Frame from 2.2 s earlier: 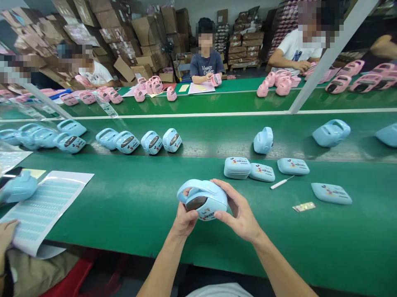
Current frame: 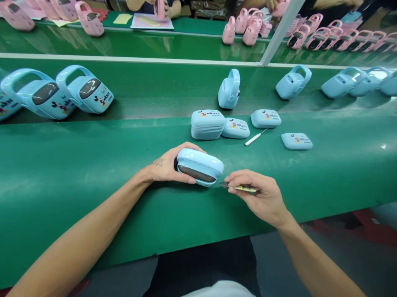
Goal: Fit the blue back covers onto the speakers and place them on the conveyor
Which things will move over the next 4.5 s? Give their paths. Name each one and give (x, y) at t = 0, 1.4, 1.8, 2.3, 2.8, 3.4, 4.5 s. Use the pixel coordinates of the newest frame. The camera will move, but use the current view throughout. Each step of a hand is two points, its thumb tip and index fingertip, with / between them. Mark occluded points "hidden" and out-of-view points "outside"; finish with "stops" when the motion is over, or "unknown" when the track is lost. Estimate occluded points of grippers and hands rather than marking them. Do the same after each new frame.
blue speaker with handle: (199, 167) (203, 165) (203, 164) (206, 163) (215, 167) (218, 172) (217, 163)
blade wrapped in yellow tape: (242, 189) (240, 184) (264, 163) (270, 162) stops
left hand: (196, 184)/(202, 154) (201, 183)/(206, 154) (202, 179)/(201, 152) (204, 186)/(201, 150) (215, 181)/(213, 155) (220, 188)/(219, 161) (209, 166)/(203, 147)
right hand: (230, 189)/(229, 192) (237, 180)/(227, 189) (257, 167)/(260, 154) (208, 182)/(208, 146) (246, 155)/(222, 150) (245, 155)/(220, 161) (219, 182)/(226, 145)

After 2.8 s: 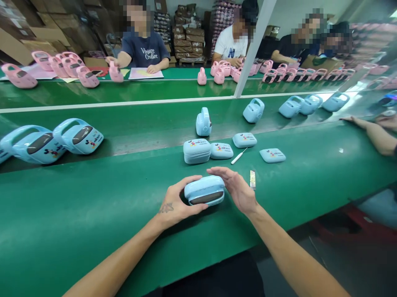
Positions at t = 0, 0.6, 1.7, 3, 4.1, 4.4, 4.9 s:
blue speaker with handle: (205, 191) (209, 196) (205, 187) (220, 187) (225, 186) (225, 185) (226, 180)
blade wrapped in yellow tape: (252, 179) (252, 179) (252, 179) (255, 199) (263, 171) (262, 177) (267, 172)
left hand: (206, 206)/(202, 179) (213, 213)/(209, 184) (197, 192)/(191, 173) (228, 208)/(230, 179) (232, 204)/(234, 178) (230, 202)/(233, 177) (232, 204)/(221, 164)
right hand: (228, 177)/(208, 174) (230, 176)/(209, 184) (208, 207)/(211, 169) (239, 200)/(239, 200) (249, 178)/(251, 172) (261, 177)/(262, 162) (232, 196)/(232, 167)

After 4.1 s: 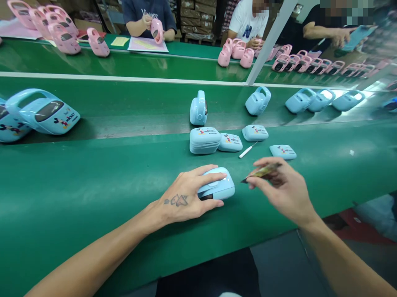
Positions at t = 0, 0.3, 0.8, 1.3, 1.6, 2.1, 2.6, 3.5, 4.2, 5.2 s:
blue speaker with handle: (217, 184) (219, 183) (222, 178) (225, 185) (223, 184) (224, 183) (120, 110) (97, 112) stops
blue speaker with handle: (198, 109) (198, 109) (198, 109) (198, 109) (198, 109) (198, 109) (198, 109) (186, 113) (158, 111) (166, 128)
left hand: (222, 205)/(228, 176) (221, 202)/(227, 175) (223, 204)/(216, 159) (214, 197)/(220, 171) (216, 198)/(218, 171) (215, 203)/(216, 170) (134, 118)/(110, 111) (178, 107)/(175, 109) (141, 116)/(135, 102) (145, 117)/(167, 118)
right hand: (245, 179)/(248, 171) (257, 176)/(260, 159) (224, 195)/(227, 164) (244, 163)/(216, 170) (247, 167)/(218, 171) (242, 165)/(225, 164) (225, 146)/(221, 134) (205, 146)/(200, 128) (212, 149)/(198, 136) unknown

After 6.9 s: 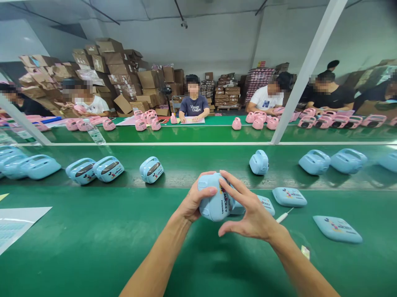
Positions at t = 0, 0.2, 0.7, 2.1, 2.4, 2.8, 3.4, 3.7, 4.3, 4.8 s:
blue speaker with handle: (215, 196) (215, 196) (216, 198) (195, 231) (196, 235) (201, 231) (198, 236) (199, 236) stops
blue Mickey back cover: (226, 198) (226, 198) (228, 201) (201, 245) (200, 249) (204, 247) (199, 253) (201, 251) stops
left hand: (217, 189)/(215, 175) (219, 194)/(215, 175) (226, 195)/(216, 175) (197, 256)/(190, 222) (200, 259)/(194, 219) (206, 259)/(194, 215) (174, 219)/(194, 217) (175, 216)/(195, 222) (180, 214)/(196, 221) (181, 214)/(198, 224)
right hand: (216, 232)/(219, 180) (215, 229)/(219, 183) (221, 229)/(220, 186) (206, 236)/(199, 213) (209, 214)/(197, 219) (217, 209)/(203, 217) (213, 218)/(203, 221) (221, 209)/(200, 221) (219, 210)/(202, 223) (224, 211)/(205, 224)

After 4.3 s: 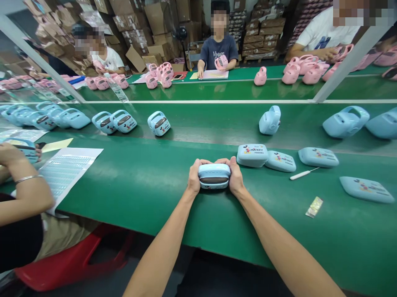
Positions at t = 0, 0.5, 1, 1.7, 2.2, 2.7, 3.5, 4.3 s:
blue speaker with handle: (214, 177) (215, 176) (212, 172) (223, 174) (215, 168) (210, 164) (208, 176) (203, 171)
blue Mickey back cover: (214, 186) (215, 186) (213, 183) (227, 186) (211, 176) (208, 173) (211, 189) (211, 180)
left hand: (197, 159)/(211, 167) (198, 159)/(213, 168) (196, 161)/(212, 167) (224, 193)/(212, 164) (200, 172)/(200, 163) (203, 177)/(190, 160) (199, 181)/(199, 173) (200, 181)/(193, 169)
right hand: (234, 157)/(217, 167) (239, 158)/(219, 169) (237, 160)/(217, 168) (235, 162)/(224, 171) (231, 155)/(215, 157) (219, 164)/(216, 153) (211, 185)/(216, 158) (202, 192)/(206, 158)

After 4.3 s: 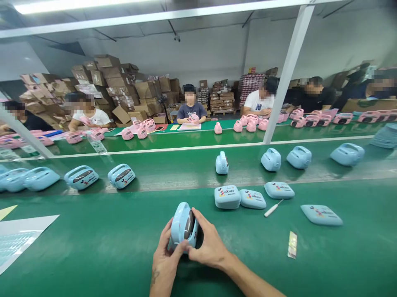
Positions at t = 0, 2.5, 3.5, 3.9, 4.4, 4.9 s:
blue speaker with handle: (184, 227) (127, 229) stops
blue speaker with handle: (222, 163) (208, 158) (205, 179) (210, 183) (207, 181) (206, 186)
blue Mickey back cover: (194, 236) (138, 233) stops
blue Mickey back cover: (227, 193) (234, 171) (213, 190) (207, 188) (200, 189) (208, 197)
left hand: (183, 239)/(176, 223) (194, 163)/(192, 160) (210, 189)/(197, 171) (199, 178)/(206, 176) (192, 179)/(205, 173) (200, 195)/(201, 174)
right hand: (187, 255)/(189, 209) (253, 163)/(227, 160) (215, 189)/(212, 176) (214, 202)/(211, 178) (221, 201)/(218, 168) (215, 217)/(210, 189)

